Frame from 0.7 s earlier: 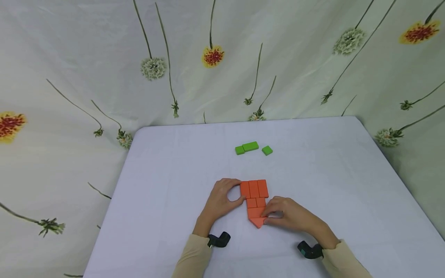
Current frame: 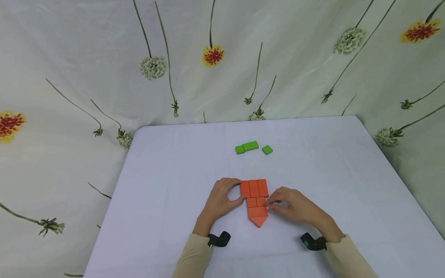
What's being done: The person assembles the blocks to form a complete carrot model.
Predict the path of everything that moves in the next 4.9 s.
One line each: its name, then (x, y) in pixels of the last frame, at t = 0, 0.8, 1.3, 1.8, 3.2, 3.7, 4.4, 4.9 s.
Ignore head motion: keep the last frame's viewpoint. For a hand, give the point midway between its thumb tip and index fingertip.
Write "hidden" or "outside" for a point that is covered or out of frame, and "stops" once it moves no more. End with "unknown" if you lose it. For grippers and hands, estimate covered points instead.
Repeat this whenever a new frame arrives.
green rectangular block: (250, 146) (250, 146) (250, 146) (250, 146) (252, 148) (250, 158) (251, 174) (251, 176)
right hand: (259, 207) (254, 167) (250, 149) (248, 142) (247, 148) (247, 159) (248, 174) (248, 176)

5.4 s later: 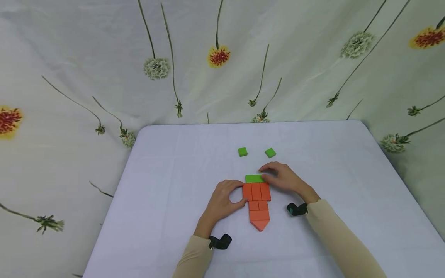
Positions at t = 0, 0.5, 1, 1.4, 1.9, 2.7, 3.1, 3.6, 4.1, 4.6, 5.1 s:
small green square block: (270, 153) (270, 153) (270, 153) (270, 153) (270, 155) (267, 166) (264, 170) stops
right hand: (253, 174) (257, 160) (262, 152) (261, 153) (261, 155) (257, 167) (255, 170) (254, 172) (254, 171) (247, 158) (239, 150)

